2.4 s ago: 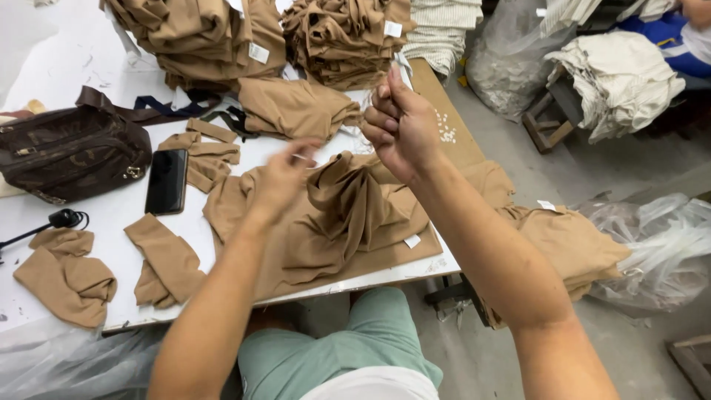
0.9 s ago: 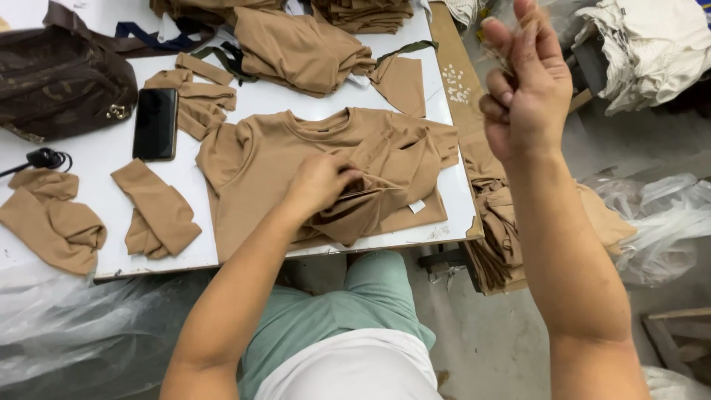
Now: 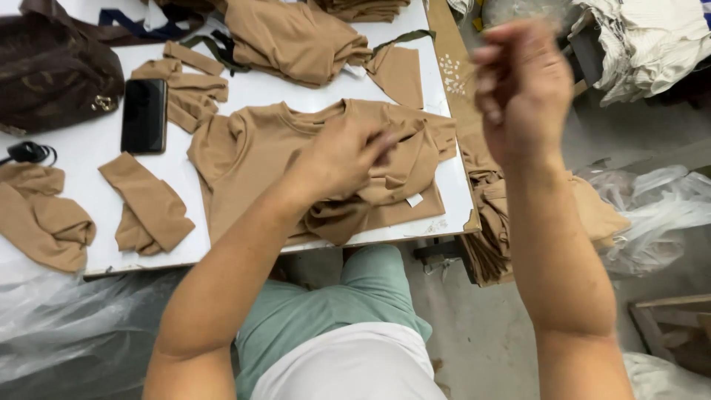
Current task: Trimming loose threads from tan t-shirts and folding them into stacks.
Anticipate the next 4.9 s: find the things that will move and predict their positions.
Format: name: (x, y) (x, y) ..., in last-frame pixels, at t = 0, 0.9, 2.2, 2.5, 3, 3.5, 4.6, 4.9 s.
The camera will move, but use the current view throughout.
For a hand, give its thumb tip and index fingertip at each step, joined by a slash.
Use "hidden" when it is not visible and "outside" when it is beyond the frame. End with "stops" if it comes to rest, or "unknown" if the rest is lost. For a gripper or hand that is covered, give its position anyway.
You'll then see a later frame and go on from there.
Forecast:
tan t-shirt: (383, 178) (363, 202) (348, 168) stops
blue thread snips: hidden hidden hidden (325, 238) (346, 227) (366, 284) (324, 217) (325, 222)
tangle of tan thread: (522, 39) (403, 145) (487, 265) (508, 267) (456, 269) (341, 247) (397, 247) (396, 254)
tan sleeve piece: hidden hidden (337, 197) (337, 197) (337, 197) (344, 210) (351, 191) (353, 194)
left hand: (411, 133)/(387, 166) (420, 96)/(426, 94) (322, 215)/(344, 222) (330, 215)/(350, 225) (360, 220)/(358, 242) (375, 275)/(372, 284) (340, 210)/(336, 232) (343, 240)/(358, 246)
right hand: (533, 27)/(495, 42) (424, 134)/(406, 158) (484, 292)/(471, 298) (526, 277)/(513, 300) (459, 270)/(468, 284) (347, 238)/(342, 245) (385, 256)/(380, 270) (385, 261)/(380, 275)

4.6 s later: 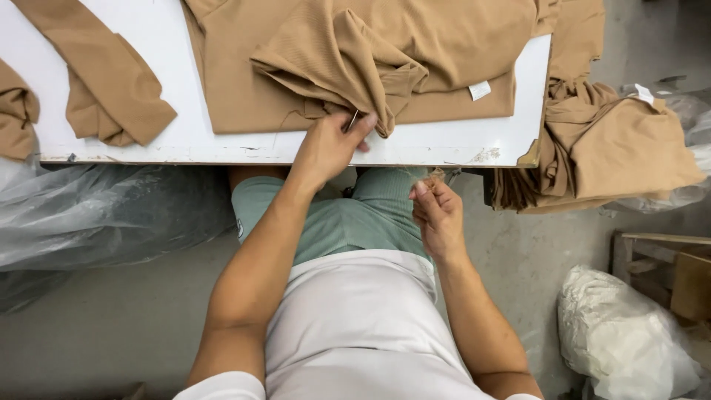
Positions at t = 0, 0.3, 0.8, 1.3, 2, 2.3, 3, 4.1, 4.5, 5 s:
tan t-shirt: (394, 50) (403, 58) (403, 58) (403, 58) (401, 59) (405, 48) (425, 31) outside (442, 28) (451, 17)
blue thread snips: (351, 122) (352, 130) (353, 142) (355, 153) (360, 112) (314, 147) hidden hidden hidden hidden
tangle of tan thread: (437, 176) (434, 183) (463, 209) (479, 218) hidden hidden hidden hidden hidden hidden
tan sleeve piece: (398, 94) (400, 100) (400, 100) (400, 100) (400, 100) (406, 113) (368, 199) (338, 262) (365, 173) (421, 151)
left hand: (375, 117)/(364, 143) (373, 158)/(388, 165) (373, 154)/(384, 161) (361, 155)/(367, 153) (371, 114)/(364, 106) (330, 129)/(336, 142) (360, 162)/(358, 156) (341, 256)/(342, 243) (355, 156)/(366, 158) (439, 127)/(442, 121)
right hand: (419, 183)/(410, 198) (418, 189)/(408, 203) (446, 211)/(449, 213) (496, 207)/(489, 183) (418, 164)/(425, 142) (391, 145)/(404, 142) (373, 78)/(372, 90) (450, 13)/(439, 31) (403, 114)/(396, 123) (456, 127)/(450, 126)

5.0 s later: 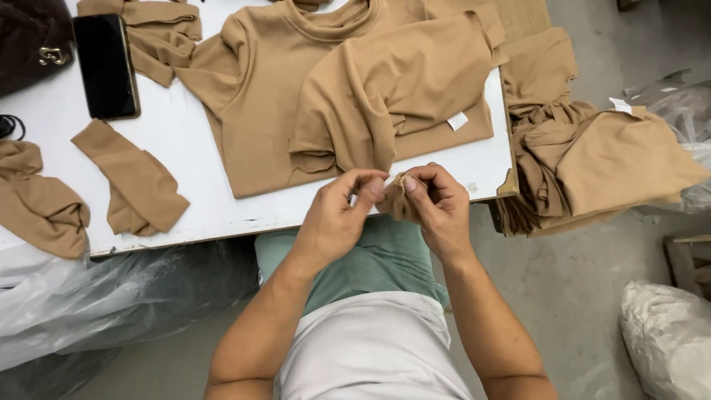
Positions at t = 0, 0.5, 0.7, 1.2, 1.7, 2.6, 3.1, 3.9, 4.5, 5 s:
tan t-shirt: (389, 94) (389, 94) (389, 94) (388, 97) (380, 100) (387, 122) (387, 122) (383, 125) (400, 147) (398, 152)
blue thread snips: hidden (349, 195) (362, 195) hidden hidden hidden (318, 166) (189, 166) (189, 186) (189, 186)
tan sleeve piece: (398, 198) (391, 206) (393, 221) (443, 177) outside outside stops
left hand: (380, 184)/(386, 177) (362, 176)/(370, 173) (376, 186)/(387, 185) (356, 143)/(349, 116) (348, 158)/(341, 130) (348, 161)/(342, 131) (338, 158)/(321, 143) (194, 168)/(183, 157) (329, 180)/(325, 148) (320, 140)/(315, 136)
right hand: (402, 179)/(398, 179) (391, 178)/(390, 180) (391, 185)/(393, 188) (446, 116)/(442, 125) outside (408, 189)/(403, 159) (410, 191)/(406, 163) (355, 182)/(365, 170) (443, 213)/(436, 210) (396, 259)/(405, 247)

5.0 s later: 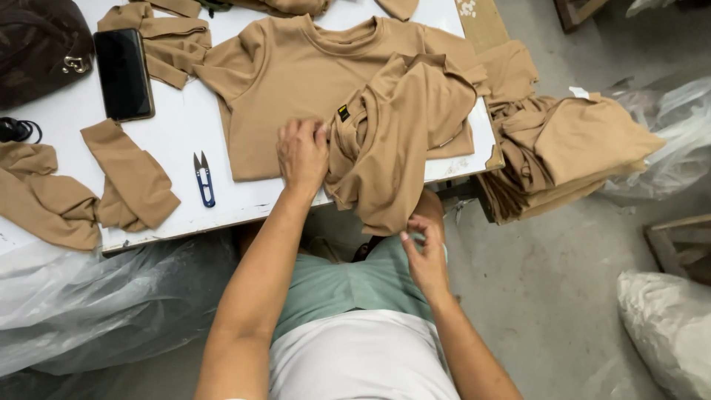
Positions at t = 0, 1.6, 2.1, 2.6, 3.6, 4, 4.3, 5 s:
tan t-shirt: (394, 139) (468, 139) outside (416, 54) (354, 156) (361, 161) (360, 154) (366, 151)
left hand: (325, 127)/(319, 125) (284, 23)/(299, 33) outside outside (230, 174)/(222, 173) (248, 178)/(241, 173) (246, 180)/(242, 175) (253, 182)/(246, 175)

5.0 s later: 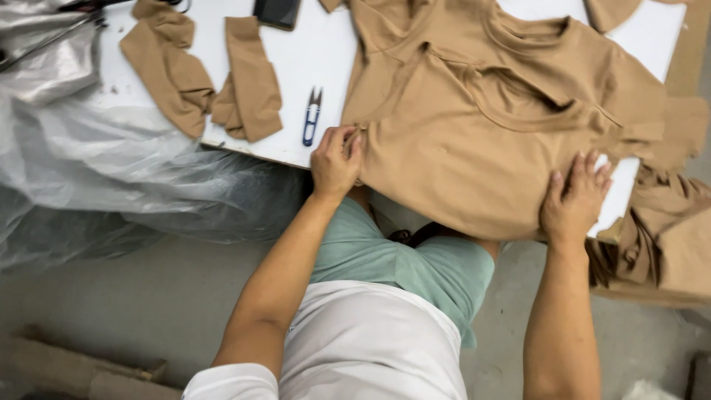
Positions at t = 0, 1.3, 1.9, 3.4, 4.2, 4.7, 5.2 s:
tan t-shirt: (472, 156) (481, 142) stops
tan fabric strip: (249, 83) (249, 83) (249, 83) (488, 189) (521, 189) (455, 155) (444, 149)
tan fabric strip: (170, 78) (170, 78) (170, 78) (170, 78) (170, 78) (175, 67) (236, 22)
left hand: (356, 140)/(354, 130) (143, 106)/(130, 107) (176, 110)/(159, 118) (419, 211)/(432, 182) (410, 158)/(411, 147) (217, 91)/(187, 86) (165, 0)/outside
right hand: (558, 174)/(582, 153) (569, 179)/(569, 176) (564, 181)/(568, 173) (545, 201)/(561, 187) (630, 208)/(643, 219) (557, 180)/(568, 179) (554, 185)/(563, 182)

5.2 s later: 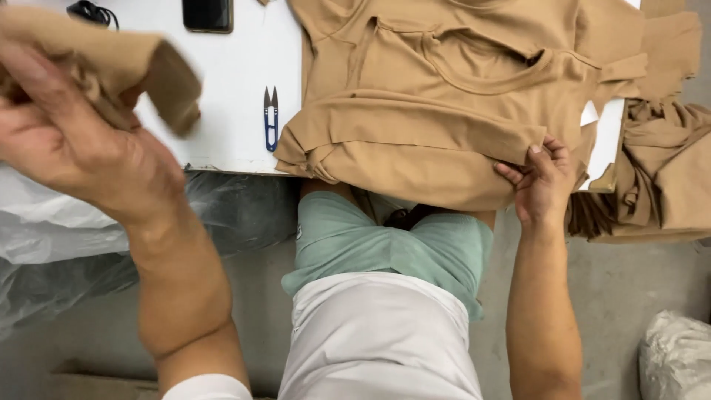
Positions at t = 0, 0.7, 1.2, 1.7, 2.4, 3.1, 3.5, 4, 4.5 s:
tan fabric strip: (417, 128) (412, 179) (412, 179) (412, 179) (412, 150) (428, 159) (433, 174) (430, 150) (424, 146)
tan fabric strip: (117, 72) (444, 144) (428, 148) (443, 132) (452, 93) (452, 93) (452, 93) (452, 93) (441, 96)
left hand: (23, 71)/(39, 55) (307, 80)/(313, 84) (288, 118)/(292, 125) (272, 106)/(271, 92) (306, 134)/(296, 124) (321, 137)/(306, 129) (278, 159)/(274, 145) (288, 133)/(295, 112) (302, 82)/(294, 70)
right hand: (533, 147)/(543, 141) (554, 175)/(537, 159) (602, 174)/(572, 168) (622, 151)/(639, 148) (525, 151)/(540, 154) (563, 185)/(570, 188) (595, 191)/(616, 186) (580, 176)/(601, 166) (564, 131)/(583, 126)

